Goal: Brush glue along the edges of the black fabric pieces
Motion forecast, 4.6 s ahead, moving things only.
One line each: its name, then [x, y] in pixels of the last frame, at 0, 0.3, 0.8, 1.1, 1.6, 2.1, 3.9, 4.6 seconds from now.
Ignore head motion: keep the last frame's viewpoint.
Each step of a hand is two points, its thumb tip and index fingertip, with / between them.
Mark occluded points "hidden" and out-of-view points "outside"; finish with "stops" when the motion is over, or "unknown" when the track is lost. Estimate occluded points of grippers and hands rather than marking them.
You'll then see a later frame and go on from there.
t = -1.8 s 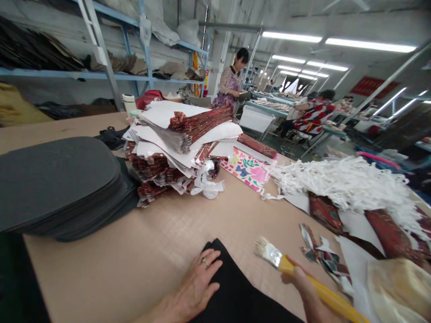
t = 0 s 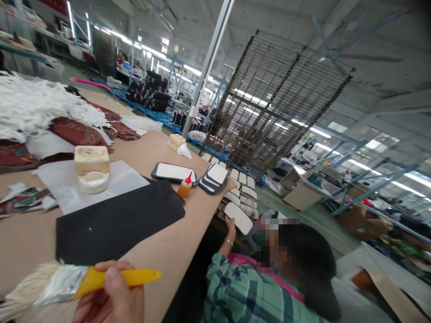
yellow-handled glue brush: [84, 282] [112, 269] [68, 286] outside hidden hidden outside [17, 275]
right hand: [117, 272]/[100, 269] [139, 263]/[123, 259] [97, 271]/[89, 269] outside unknown

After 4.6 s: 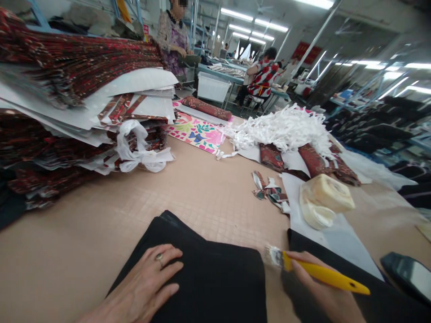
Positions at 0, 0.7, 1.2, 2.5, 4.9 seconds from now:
yellow-handled glue brush: [311, 269] [307, 273] [186, 223] [299, 266] [193, 229]
left hand: [175, 282]/[186, 268] [179, 282]/[188, 268] [146, 277]/[158, 258] [167, 229]/[175, 223] [143, 261]/[155, 242]
right hand: [292, 261]/[286, 258] [289, 265]/[284, 261] [172, 219]/[171, 217] [282, 258]/[278, 254] [176, 223]/[181, 218]

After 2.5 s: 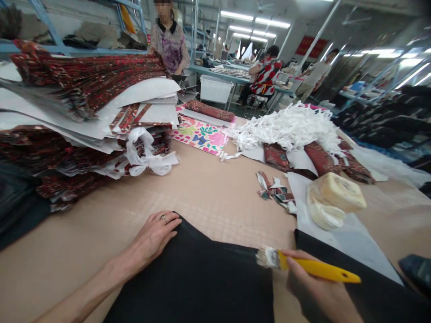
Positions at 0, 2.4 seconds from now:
yellow-handled glue brush: [304, 266] [198, 229]
left hand: [175, 229]/[181, 224] [154, 259]/[164, 241]
right hand: [287, 258]/[284, 253] [182, 223]/[187, 218]

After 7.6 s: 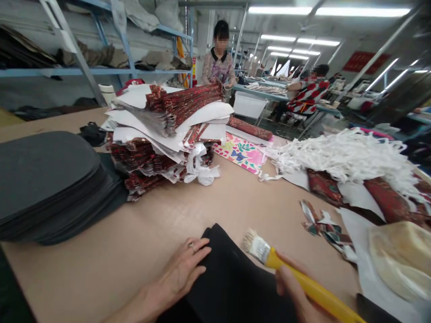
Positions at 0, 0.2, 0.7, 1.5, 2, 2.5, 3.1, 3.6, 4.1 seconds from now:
yellow-handled glue brush: [290, 271] [253, 247] [266, 265] [282, 276] [322, 295] [362, 310] [301, 288] [285, 274] [270, 261]
black fabric piece: [232, 283] [232, 283] [232, 283] [232, 283] [232, 283] [232, 283] [229, 301] outside hidden
left hand: [201, 268]/[212, 252] [200, 269]/[211, 250] [198, 269]/[211, 249] [212, 247]/[219, 232] [218, 240]/[217, 228] [223, 235]/[215, 234] [227, 252]/[226, 247] outside [209, 244]/[210, 237]
right hand: [282, 266]/[277, 257] [240, 241]/[238, 236] [254, 258]/[248, 253] [275, 274]/[269, 267] [308, 288]/[301, 282] [342, 295]/[330, 287] [289, 301]/[280, 276] unknown

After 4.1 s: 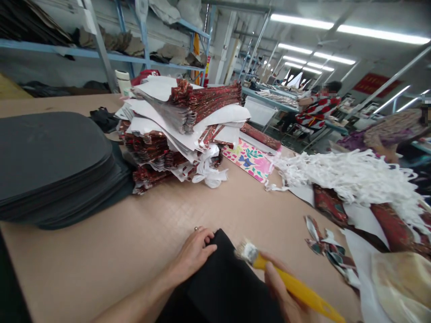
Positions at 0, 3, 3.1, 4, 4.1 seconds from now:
yellow-handled glue brush: [283, 278] [313, 298] [280, 275] outside outside
left hand: [213, 250]/[215, 242] [211, 273]/[223, 253] [210, 271]/[219, 249] [213, 259]/[221, 246] [218, 259]/[227, 250]
right hand: [260, 259]/[256, 252] [286, 276]/[277, 267] [266, 262]/[260, 255] [318, 307]/[310, 298] [325, 308]/[316, 298]

